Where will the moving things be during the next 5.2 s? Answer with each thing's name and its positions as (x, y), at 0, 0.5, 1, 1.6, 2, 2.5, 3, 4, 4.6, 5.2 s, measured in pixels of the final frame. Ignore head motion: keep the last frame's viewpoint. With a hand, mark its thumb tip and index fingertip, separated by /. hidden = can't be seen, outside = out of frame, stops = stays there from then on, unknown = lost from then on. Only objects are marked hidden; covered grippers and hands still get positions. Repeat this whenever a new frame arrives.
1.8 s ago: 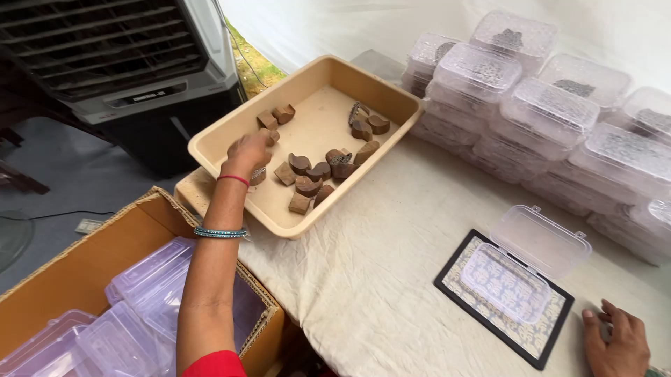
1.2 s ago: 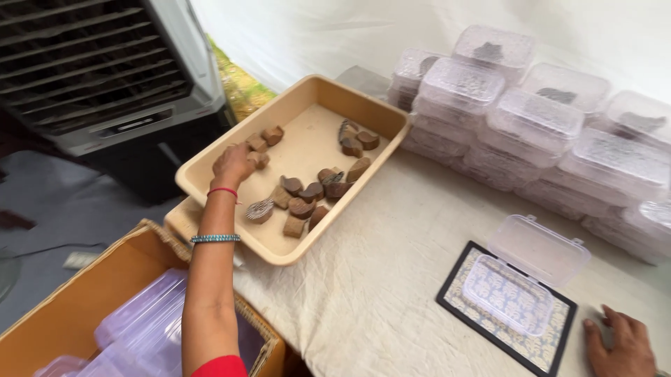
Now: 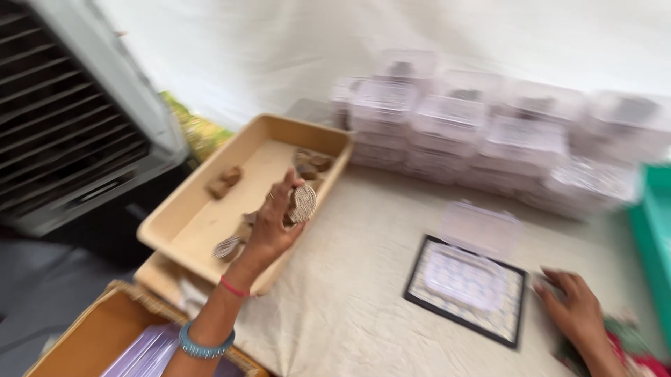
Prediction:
carved paisley wooden stamp block: (301, 203) (433, 258) (518, 319) (520, 315) (522, 312) (524, 320) (528, 323) (538, 330) (540, 321) (562, 295)
red and green patterned cloth: (619, 346) (577, 338) (620, 342) (534, 317) (562, 343) (570, 351) (540, 352) (547, 364) (551, 340) (533, 350)
left hand: (306, 221)/(289, 164) (432, 274)/(425, 217) (505, 286)/(529, 290) (515, 284)/(545, 298) (516, 269)/(545, 287) (514, 273)/(553, 299) (545, 302)/(546, 284) (528, 289)/(547, 326) (532, 303)/(541, 313) (542, 309)/(542, 301)
right hand: (539, 287)/(546, 272) (590, 337)/(602, 304) (640, 354)/(663, 351) (560, 341)/(566, 317) (591, 349)/(597, 331) (598, 347)/(603, 330) (546, 360)/(544, 330) (566, 350)/(563, 325) (532, 342)/(573, 313) (549, 365)/(554, 333)

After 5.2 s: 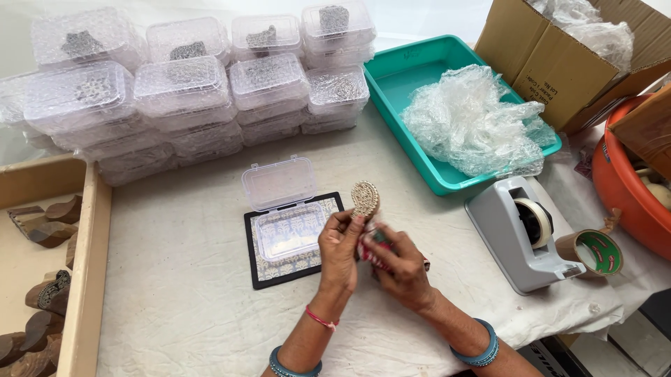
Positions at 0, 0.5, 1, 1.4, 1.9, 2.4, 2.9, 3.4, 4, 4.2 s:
carved paisley wooden stamp block: (365, 199) (392, 222) (374, 227) (377, 239) (384, 247) (387, 257) (382, 228) (363, 213) (374, 234) (378, 240)
red and green patterned cloth: (373, 247) (406, 242) (396, 253) (397, 257) (410, 239) (403, 246) (404, 242) (378, 249) (377, 229) (393, 240)
left hand: (358, 219)/(356, 212) (374, 230)/(382, 216) (365, 226)/(363, 205) (373, 232)/(379, 212) (380, 241)/(374, 209) (387, 238)/(393, 221) (363, 220)/(387, 238) (355, 217)/(363, 206) (377, 247)/(371, 217) (384, 250)/(381, 223)
right hand: (383, 255)/(373, 232) (411, 224)/(408, 201) (388, 241)/(388, 218) (394, 237)/(392, 228) (416, 221)/(413, 206) (389, 240)/(397, 227) (413, 221)/(414, 209) (389, 260)/(370, 252) (391, 251)/(373, 240) (405, 235)/(387, 222)

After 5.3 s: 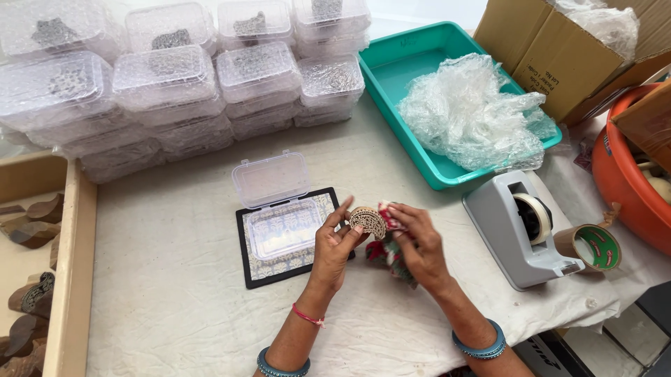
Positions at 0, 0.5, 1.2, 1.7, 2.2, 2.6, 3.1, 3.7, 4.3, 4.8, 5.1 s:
carved paisley wooden stamp block: (367, 222) (376, 222) (328, 201) (319, 204) (282, 227) (283, 229) (289, 229) stops
red and green patterned cloth: (391, 246) (397, 229) (405, 222) (416, 215) stops
left hand: (362, 228)/(352, 197) (364, 225)/(360, 210) (326, 210)/(316, 189) (285, 215)/(279, 196) (289, 254)/(251, 219) (291, 255)/(253, 221) (291, 254)/(251, 220) (255, 238)/(264, 220) (285, 263)/(266, 225) stops
right hand: (401, 232)/(390, 210) (391, 219)/(393, 199) (398, 210)/(398, 184) (328, 217)/(330, 195) (298, 236)/(293, 216) (293, 242)/(296, 221) (305, 174)/(310, 145) (321, 234)/(319, 220) (319, 247)/(308, 213) stops

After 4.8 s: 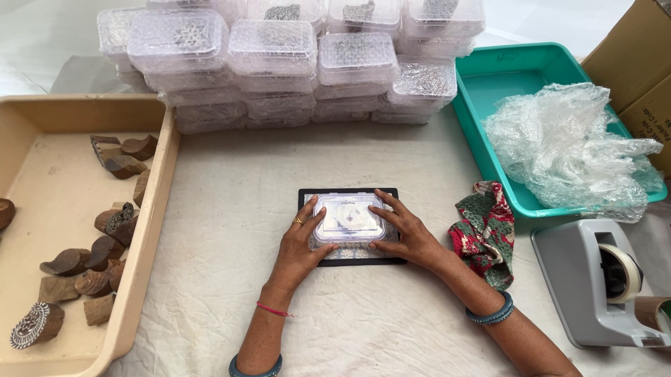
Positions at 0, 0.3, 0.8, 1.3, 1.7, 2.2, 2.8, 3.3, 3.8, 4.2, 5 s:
bubble wrap sheet: hidden hidden hidden hidden hidden hidden hidden hidden hidden (549, 196) (498, 177)
crumpled bunch of bubble wrap: (568, 150) (568, 150) (568, 150) (568, 150) (568, 150) (568, 150) (568, 150) (558, 138) (562, 137) (557, 133) (609, 137)
left hand: (340, 251)/(328, 210) (338, 249)/(328, 213) (336, 244)/(326, 214) (340, 250)/(330, 220) (341, 253)/(328, 219) (339, 252)/(330, 219) (339, 246)/(329, 202) (335, 235)/(323, 198) (475, 236)/(479, 189) (542, 232)/(560, 184) (459, 183)/(471, 160)
right hand: (372, 249)/(368, 208) (372, 247)/(368, 210) (372, 243)/(369, 208) (371, 245)/(374, 209) (369, 248)/(368, 202) (368, 246)/(369, 203) (466, 194)/(478, 170) (590, 184)/(587, 178) (562, 167)/(565, 156) (599, 138)/(600, 128) outside

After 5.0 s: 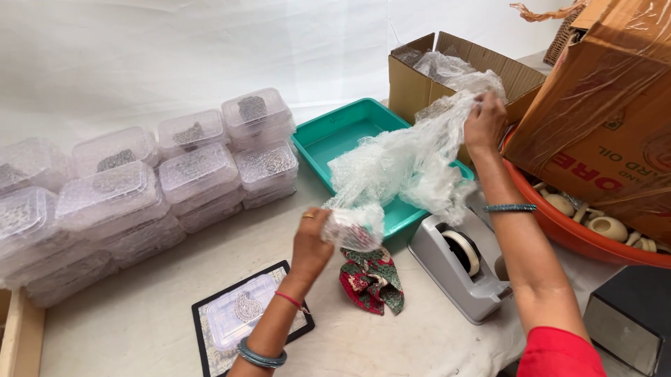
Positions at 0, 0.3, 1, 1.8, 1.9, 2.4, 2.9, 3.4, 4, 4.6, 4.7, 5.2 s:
bubble wrap sheet: (356, 215) (318, 198) (194, 242) (180, 285) (212, 294) (230, 316) (287, 311) (264, 335) (271, 338) (302, 340) (296, 345) (277, 330)
crumpled bunch of bubble wrap: (425, 152) (406, 161) (408, 167) (383, 184) stops
left hand: (331, 232)/(330, 210) (282, 208)/(285, 191) (143, 243)/(164, 217) (163, 292)/(182, 278) (180, 303)/(194, 294) (203, 324)/(210, 313) (163, 346)/(142, 326) (240, 288)/(237, 275) (202, 309)/(212, 305) (264, 307)/(263, 301) (254, 302)/(253, 300) (209, 310)/(217, 307)
right hand: (475, 107)/(477, 101) (390, 169)/(381, 140) (396, 159)/(391, 153) (249, 288)/(240, 280) (277, 240)/(279, 237) (271, 303)/(267, 286) (316, 229)/(317, 234) (291, 303)/(284, 264) (304, 283)/(316, 288) (297, 281)/(303, 264) (301, 292)/(317, 262) (297, 315)/(318, 313)

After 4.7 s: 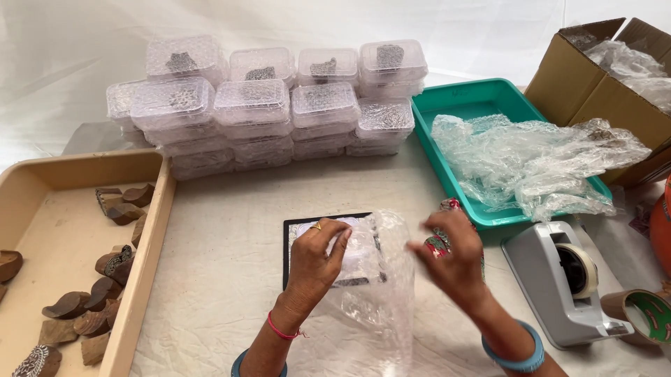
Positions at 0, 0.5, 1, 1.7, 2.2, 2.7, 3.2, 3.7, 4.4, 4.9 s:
bubble wrap sheet: (377, 285) (365, 266) (389, 278) (399, 246) (373, 250) (366, 259) (327, 208) (328, 231) (343, 265) (339, 257)
left hand: (351, 233)/(349, 233) (315, 225)/(320, 226) (343, 253)/(352, 215) (354, 248)/(350, 246) (303, 224)/(304, 226) (316, 231)/(317, 224) (249, 212)/(250, 206) (240, 236)/(243, 225) (303, 206)/(299, 219) (292, 207)/(292, 210)
right hand: (404, 239)/(424, 218) (385, 260)/(404, 267) (391, 254)/(408, 261) (356, 271)/(370, 259) (376, 272)/(385, 286) (354, 249)/(345, 221) (390, 186)/(405, 180) (415, 257)/(410, 254) (362, 211)/(349, 190) (366, 201)/(368, 198)

